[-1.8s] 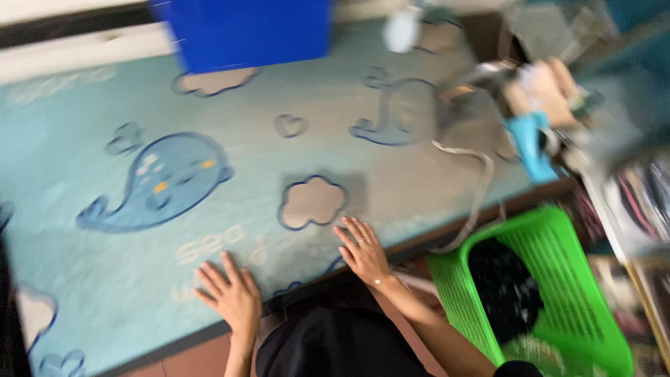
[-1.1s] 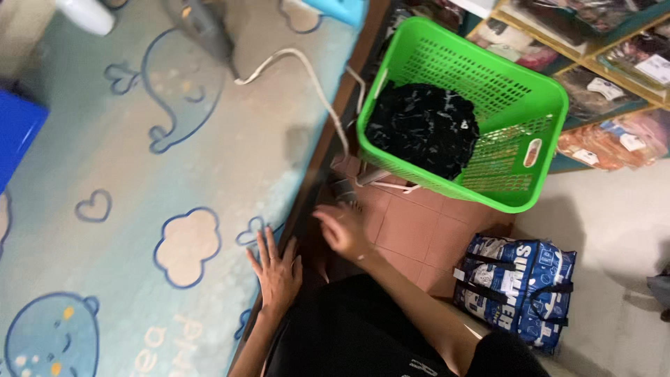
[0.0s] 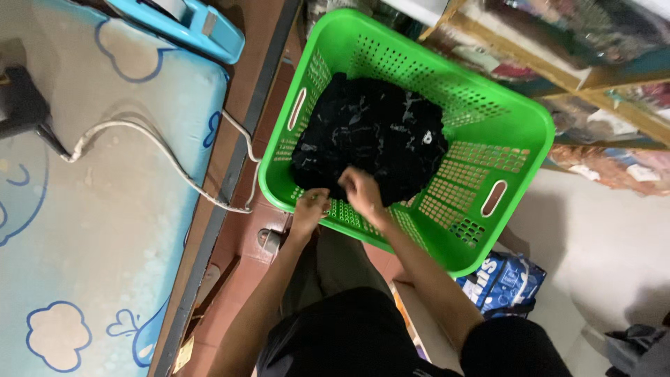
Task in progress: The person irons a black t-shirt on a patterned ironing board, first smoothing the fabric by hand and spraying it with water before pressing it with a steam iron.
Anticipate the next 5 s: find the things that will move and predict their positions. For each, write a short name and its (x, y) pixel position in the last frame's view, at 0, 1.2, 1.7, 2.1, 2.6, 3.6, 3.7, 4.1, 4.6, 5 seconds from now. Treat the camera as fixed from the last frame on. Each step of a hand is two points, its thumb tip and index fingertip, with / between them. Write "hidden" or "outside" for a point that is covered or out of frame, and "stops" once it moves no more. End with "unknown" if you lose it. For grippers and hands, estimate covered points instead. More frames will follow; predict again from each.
black marble-patterned t-shirt: (368, 138) (184, 293) (81, 374) outside outside outside outside outside (105, 372) (120, 367)
left hand: (325, 193)/(327, 190) (70, 361)/(67, 351) outside outside outside/(132, 367) outside outside outside outside (53, 367)/(48, 330)
right hand: (345, 182)/(341, 181) (262, 222)/(257, 208) (27, 320)/(28, 321) outside outside (69, 305)/(73, 248) (93, 294)/(105, 237) (83, 262)/(76, 239) (60, 275)/(106, 253) (124, 212)/(137, 198)

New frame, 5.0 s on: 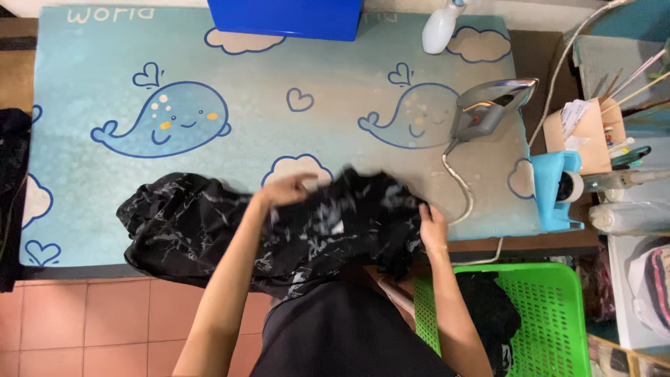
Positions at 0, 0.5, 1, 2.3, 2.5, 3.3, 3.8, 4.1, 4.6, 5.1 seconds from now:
black marble-patterned t-shirt: (288, 232) (320, 243) (311, 239) (328, 272) (325, 276) (312, 274) (283, 293) (278, 298) (292, 298) (323, 250)
left hand: (307, 196)/(319, 177) (333, 221)/(333, 220) (252, 225)/(248, 229) (248, 287)/(246, 275) (228, 285)/(223, 277) (202, 284)/(199, 287) (148, 304)/(152, 294) (155, 305)/(159, 295) (165, 285)/(165, 281) (190, 237)/(189, 238)
right hand: (423, 199)/(423, 199) (442, 203)/(443, 201) (434, 203)/(438, 200) (413, 231)/(406, 222) (407, 232)/(404, 226) (404, 225)/(400, 221) (392, 251)/(390, 246) (395, 266)/(392, 258) (420, 258)/(417, 252) (445, 182)/(443, 176)

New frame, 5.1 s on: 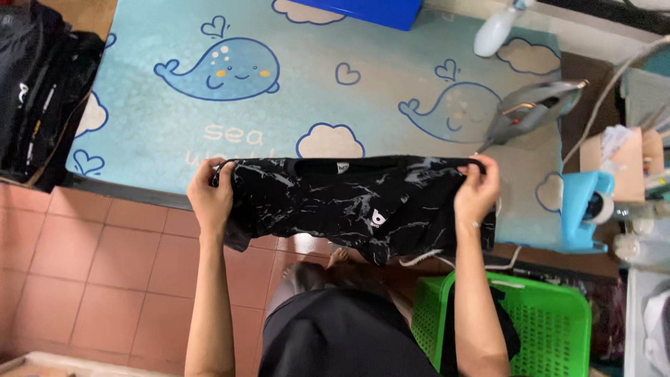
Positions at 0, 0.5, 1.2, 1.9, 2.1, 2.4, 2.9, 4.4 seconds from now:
black marble-patterned t-shirt: (345, 204) (318, 177) (179, 103) (185, 90) (191, 103) (218, 99) (255, 100) (217, 111)
gray steam iron: (532, 109) (532, 109) (532, 109) (532, 109) (532, 109) (532, 109) (531, 108) (551, 53)
left hand: (227, 163)/(226, 165) (202, 145)/(205, 144) (15, 66)/(19, 72) (228, 116)/(223, 103) (306, 156)/(303, 143) (365, 179)/(368, 164) (359, 188)/(367, 166) (336, 171)/(335, 155)
right hand: (476, 165)/(475, 158) (412, 106)/(411, 103) outside (280, 96)/(275, 82) (348, 130)/(347, 115) (437, 163)/(441, 152) (503, 124)/(510, 129) (358, 162)/(342, 148)

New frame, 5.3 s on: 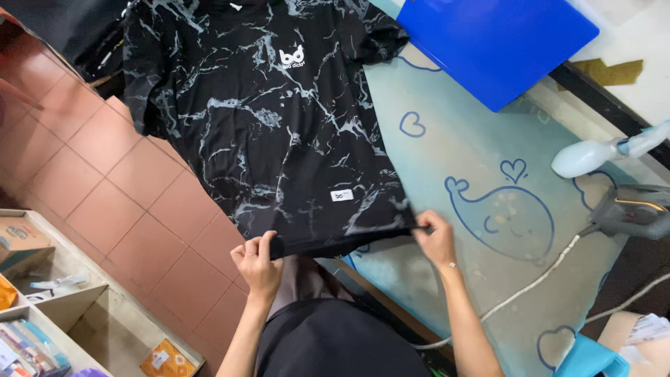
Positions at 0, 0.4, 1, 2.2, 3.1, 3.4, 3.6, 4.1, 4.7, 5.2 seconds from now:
black marble-patterned t-shirt: (277, 120) (284, 124) (280, 139) (352, 160) (361, 141) (351, 133) (351, 133) (353, 132) (353, 132) (348, 138)
left hand: (266, 249)/(275, 233) (236, 249)/(241, 239) (157, 285)/(144, 276) (419, 343)/(414, 331) (279, 146)/(272, 128) (223, 138)/(200, 130) (212, 133)/(204, 136) (254, 210)/(259, 184) (240, 200)/(241, 186) (243, 219)/(248, 214)
right hand: (416, 230)/(422, 230) (456, 196)/(459, 185) (441, 190)/(439, 185) (555, 141)/(549, 134) (485, 255)/(489, 248) (379, 233)/(394, 225) (415, 246)/(430, 238) (415, 265)/(424, 276) (421, 279)/(427, 293) (418, 283)/(420, 283)

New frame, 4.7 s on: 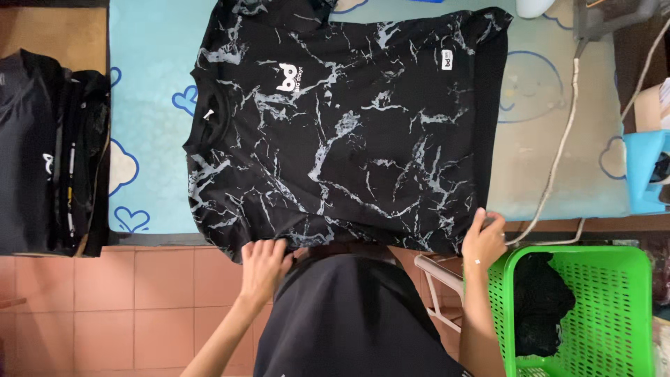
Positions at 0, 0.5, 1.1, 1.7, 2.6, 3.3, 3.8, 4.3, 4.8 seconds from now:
black marble-patterned t-shirt: (340, 131) (338, 137) (340, 124) (344, 116) (349, 102) (352, 96) (348, 103) (349, 114) (349, 111)
left hand: (290, 257)/(282, 245) (301, 267)/(301, 260) (323, 204)/(325, 197) (308, 88)/(300, 61) (332, 12)/outside (259, 16)/outside outside outside (302, 93)/(288, 66)
right hand: (481, 209)/(491, 216) (481, 214)/(482, 213) (455, 172)/(474, 167) (463, 118)/(483, 119) outside (475, 21)/(493, 4) outside outside (376, 92)/(386, 63)

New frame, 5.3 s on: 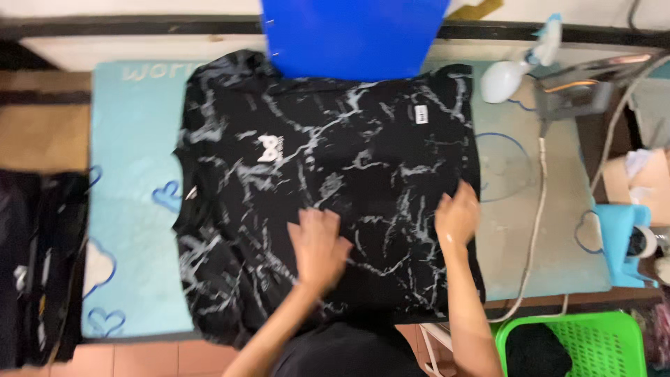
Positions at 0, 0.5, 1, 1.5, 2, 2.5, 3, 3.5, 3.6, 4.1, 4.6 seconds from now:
black marble-patterned t-shirt: (327, 194) (326, 199) (320, 198) (332, 194) (343, 199) (337, 197) (345, 197) (344, 200) (347, 200) (347, 199) (337, 195)
left hand: (344, 242)/(332, 212) (371, 285)/(364, 252) (372, 284)/(367, 253) (444, 257)/(433, 225) (483, 280)/(476, 247) (460, 301)/(456, 269) (462, 308)/(453, 268) (467, 305)/(450, 269) (467, 306)/(451, 269) (484, 314)/(472, 276) (494, 313)/(481, 278)
right hand: (446, 195)/(462, 181) (468, 222)/(474, 222) (455, 224)/(468, 213) (467, 215)/(479, 210) (442, 185)/(443, 163) (463, 240)/(472, 249) (472, 276)/(486, 255) (487, 318)/(485, 314) (494, 317)/(484, 306) (486, 313)/(482, 312) (487, 312)/(493, 325)

